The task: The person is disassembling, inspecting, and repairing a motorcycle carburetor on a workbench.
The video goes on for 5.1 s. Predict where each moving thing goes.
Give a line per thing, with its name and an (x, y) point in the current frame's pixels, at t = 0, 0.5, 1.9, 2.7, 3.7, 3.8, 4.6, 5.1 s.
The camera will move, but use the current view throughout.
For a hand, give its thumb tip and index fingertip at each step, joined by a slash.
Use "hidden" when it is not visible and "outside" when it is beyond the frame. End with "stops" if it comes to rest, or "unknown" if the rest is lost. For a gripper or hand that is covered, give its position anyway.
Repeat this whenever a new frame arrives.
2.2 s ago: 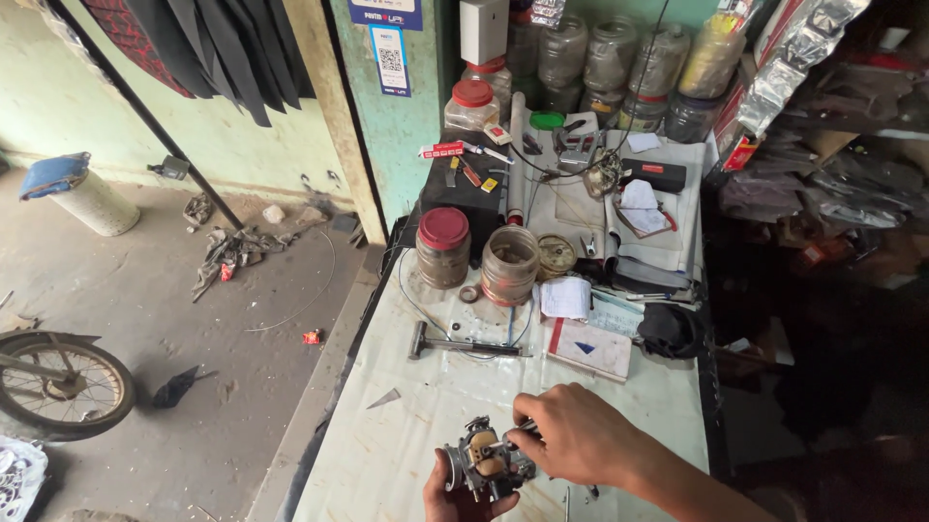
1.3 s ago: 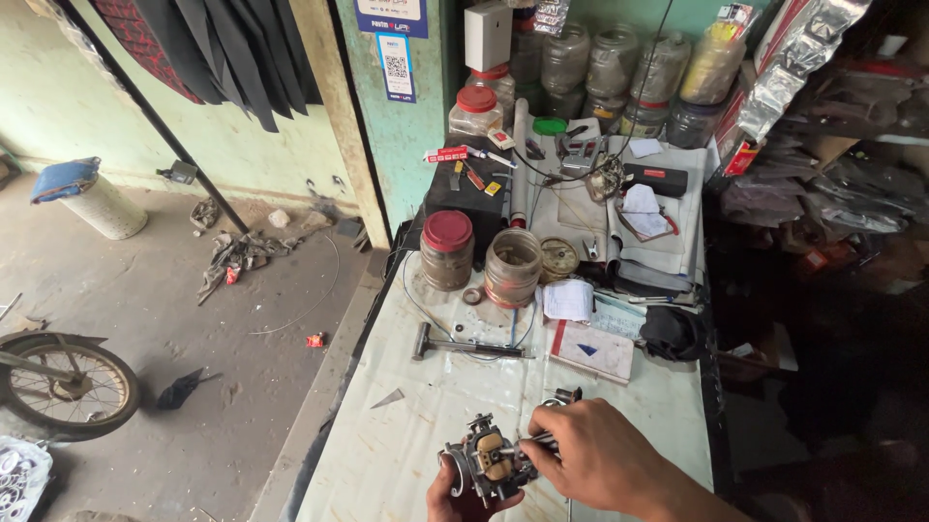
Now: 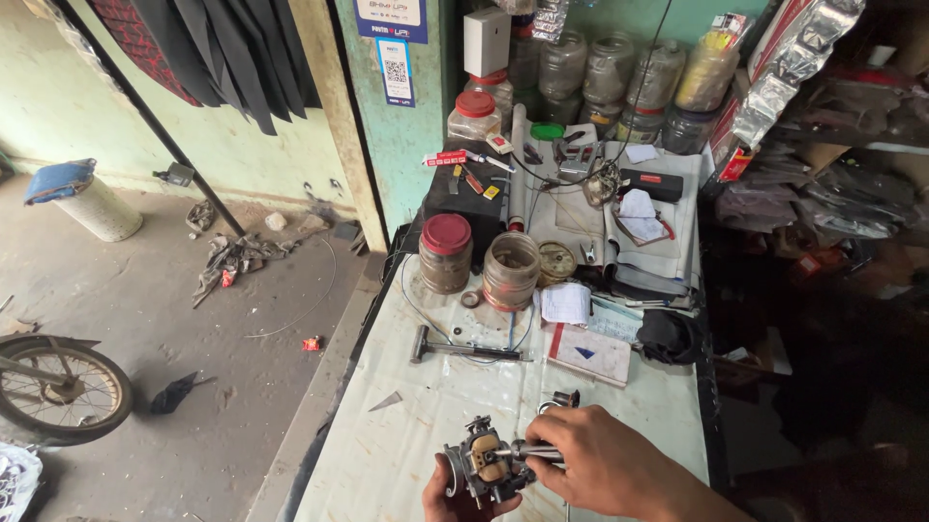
short black-handled screwdriver: (534, 448) (532, 447) (526, 448) (521, 443) (527, 449) (525, 443) (516, 447) (507, 448)
right hand: (533, 466)/(539, 448) (533, 464)/(541, 446) (530, 466)/(527, 445) (523, 459)/(522, 433) (524, 471)/(509, 442) (526, 461)/(527, 427) (521, 467)/(517, 435) (505, 462)/(500, 421)

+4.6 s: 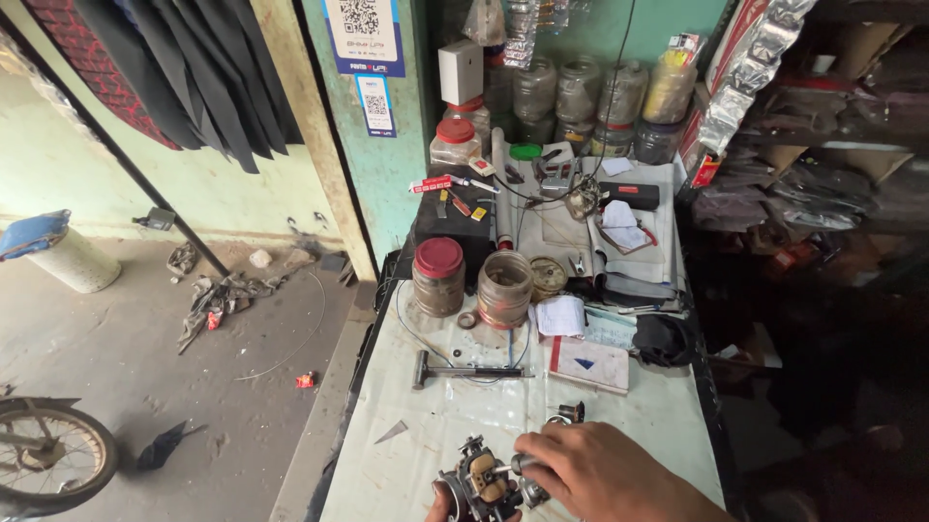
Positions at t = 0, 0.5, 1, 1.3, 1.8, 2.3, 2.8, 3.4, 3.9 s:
grey metal carburetor body: (477, 488) (472, 487) (441, 473) (441, 457) (449, 452) (455, 463) (454, 467) (445, 459) (452, 453)
short black-handled screwdriver: (527, 464) (519, 465) (477, 452) (480, 449) outside outside stops
tan plastic carburetor float: (487, 482) (484, 483) (457, 470) (456, 455) (461, 447) (480, 462) (482, 469) (460, 456) (478, 450)
right hand: (532, 485)/(525, 453) (516, 481)/(508, 440) (485, 469)/(493, 435) (488, 475)/(488, 442) outside (533, 490)/(534, 487) (496, 482)/(497, 473) (565, 486)/(563, 483) outside

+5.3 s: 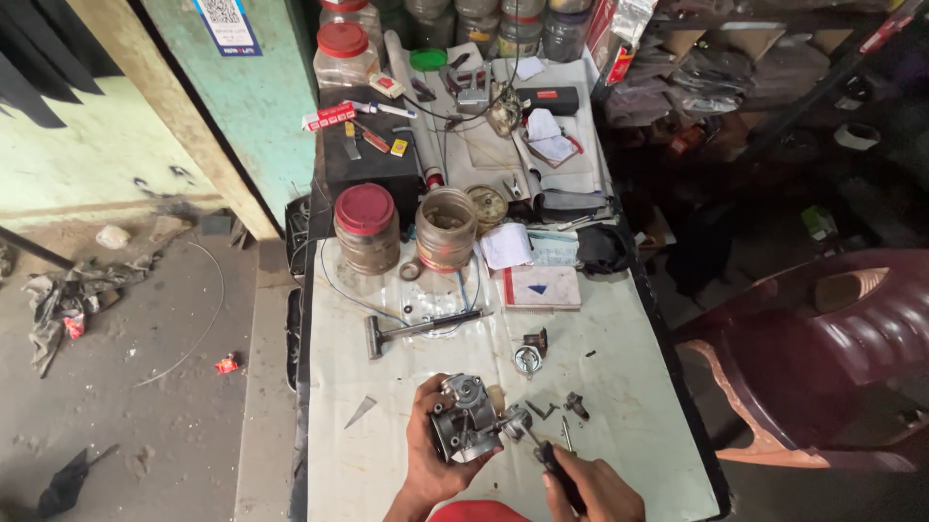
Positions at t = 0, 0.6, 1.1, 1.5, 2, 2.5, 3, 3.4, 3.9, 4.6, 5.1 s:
grey metal carburetor body: (463, 419) (465, 422) (466, 422) (448, 401) (453, 385) (463, 381) (464, 384) (464, 388) (470, 388) (480, 406) (481, 417)
tan plastic carburetor float: (496, 396) (497, 398) (497, 397) (479, 384) (459, 364) (472, 366) (472, 369) (474, 373) (473, 375) (480, 397) (487, 410)
left hand: (498, 449)/(451, 397) (501, 451)/(452, 397) (502, 450)/(452, 399) (479, 431)/(436, 378) (421, 391)/(450, 361) (424, 402)/(461, 363) (425, 404)/(465, 366) (427, 410)/(465, 370) (424, 409)/(471, 370) (423, 402)/(487, 376) (428, 404)/(495, 388)
right hand: (547, 471)/(557, 446) (548, 477)/(559, 452) (547, 481)/(559, 458) (553, 464)/(561, 442) (526, 455)/(527, 446) (491, 403)/(501, 390) (487, 401)/(497, 391) (483, 405)/(493, 396) (497, 415)/(504, 410) (574, 433)/(567, 423) (506, 458)/(493, 383)

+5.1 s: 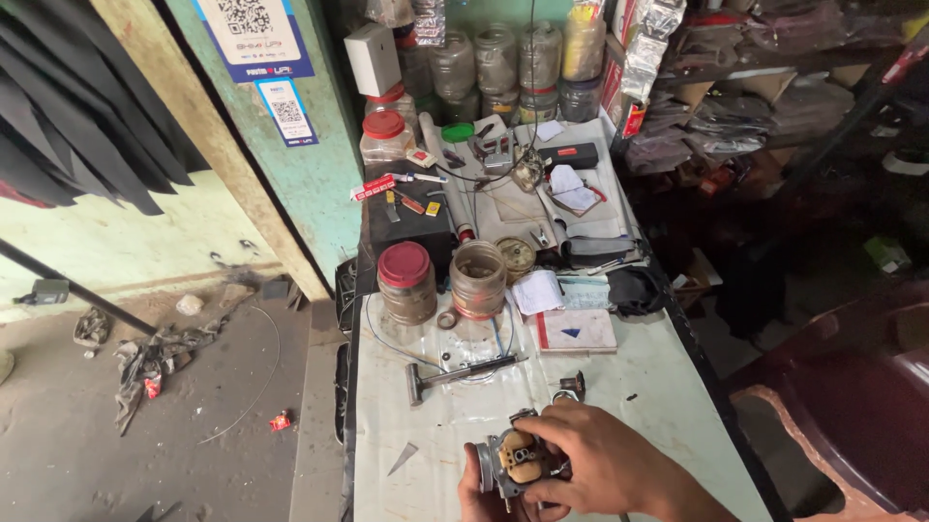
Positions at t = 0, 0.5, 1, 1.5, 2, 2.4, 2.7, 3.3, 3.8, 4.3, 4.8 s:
grey metal carburetor body: (514, 463) (515, 462) (519, 471) (518, 470) (521, 471) (523, 468) (514, 473) (489, 497) (529, 509) outside (549, 502)
tan plastic carburetor float: (520, 455) (520, 456) (521, 464) (512, 461) (517, 465) (566, 452) (604, 455) (600, 457) (583, 442) hidden hidden
left hand: (462, 450)/(527, 433) (463, 451)/(529, 435) (467, 455)/(534, 439) (468, 454)/(538, 441) (472, 456)/(540, 442) (469, 451)/(528, 442) (459, 456)/(521, 443) (440, 483)/(507, 474) (480, 497)/(542, 481) outside/(535, 502) (496, 503)/(551, 473)
right hand: (533, 497)/(519, 423) (531, 493)/(525, 436) (536, 494)/(531, 441) (526, 499)/(527, 439) (533, 504)/(529, 439) (585, 497)/(553, 436) (644, 488)/(573, 453) (608, 465)/(592, 466) (575, 436)/(570, 454) (562, 478)/(562, 458) (555, 481)/(567, 469)

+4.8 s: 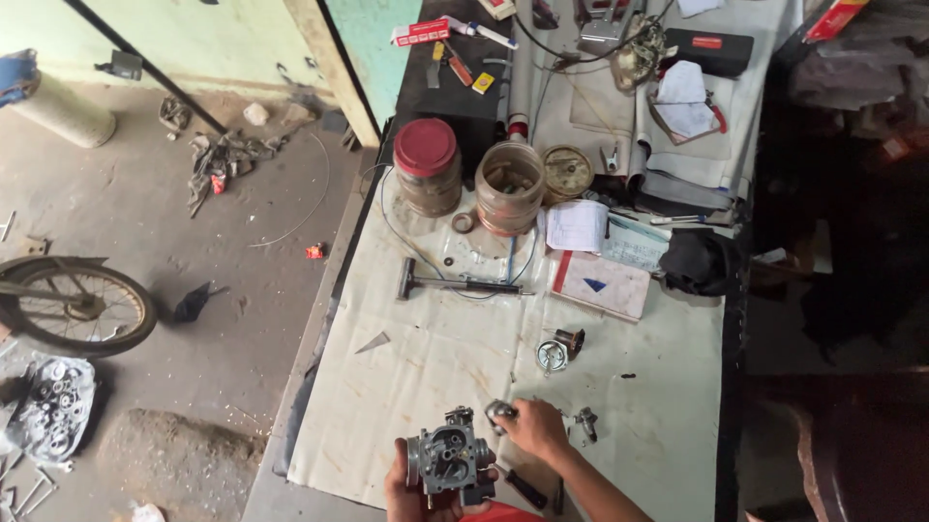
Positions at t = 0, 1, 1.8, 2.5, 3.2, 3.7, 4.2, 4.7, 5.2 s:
grey metal carburetor body: (449, 460) (430, 437) (434, 437) (416, 438) (411, 442) (413, 438) (414, 442) (423, 443) (455, 451)
tan plastic carburetor float: hidden (514, 401) (468, 383) (468, 383) (468, 383) (468, 383) (468, 383) (519, 406) (512, 394)
round grey metal cap: (499, 415) (499, 398) (499, 398) (500, 399) (503, 381) (503, 387) (506, 386) stops
left hand: (395, 439)/(467, 432) (380, 413)/(453, 419) (389, 414)/(461, 425) (370, 418)/(440, 424) (366, 422)/(434, 426) (366, 420)/(436, 427) (367, 423)/(436, 429) (378, 422)/(443, 429) (409, 420)/(478, 437)
right hand: (498, 419)/(517, 412) (527, 408)/(526, 396) (532, 399)/(523, 401) (513, 410)/(503, 393) (495, 394)/(515, 359) (493, 402)/(519, 361) (473, 396)/(490, 362) (508, 417)/(535, 393) (502, 402)/(523, 379)

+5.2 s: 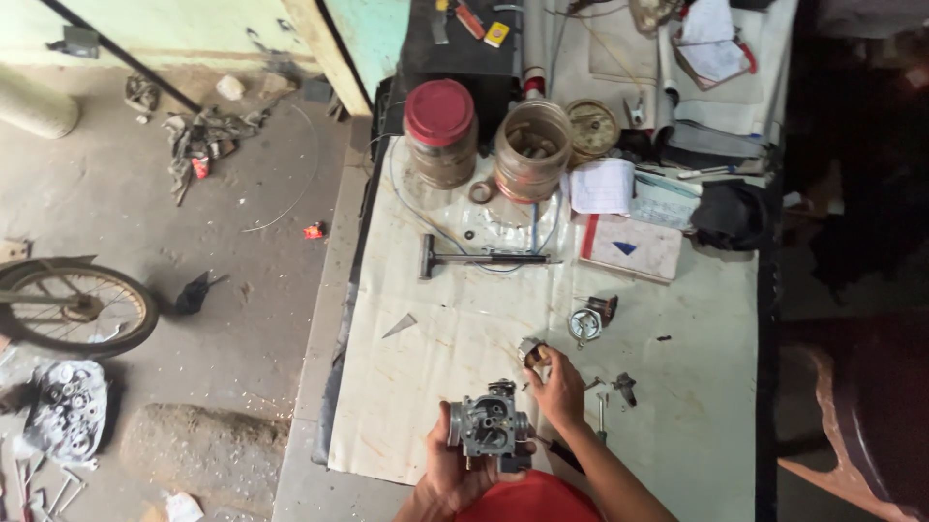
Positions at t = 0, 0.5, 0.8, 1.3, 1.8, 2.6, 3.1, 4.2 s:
grey metal carburetor body: (489, 428) (496, 408) (495, 412) (492, 412) (473, 413) (464, 411) (471, 396) (491, 402)
tiny float needle valve: (525, 387) (513, 405) (506, 404) (515, 406) (559, 359) hidden hidden hidden
left hand: (438, 401)/(511, 410) (447, 389)/(502, 384) (452, 392)/(505, 389) (441, 386)/(507, 393) (417, 390)/(488, 388) (416, 380)/(471, 385) (423, 371)/(497, 388) (444, 369)/(517, 395)
right hand: (526, 371)/(545, 346) (529, 407)/(529, 396) (504, 413)/(506, 397) (511, 426)/(509, 411) (544, 392)/(547, 383) (564, 373)/(571, 369) (539, 392)/(545, 390) (574, 386)/(572, 390)

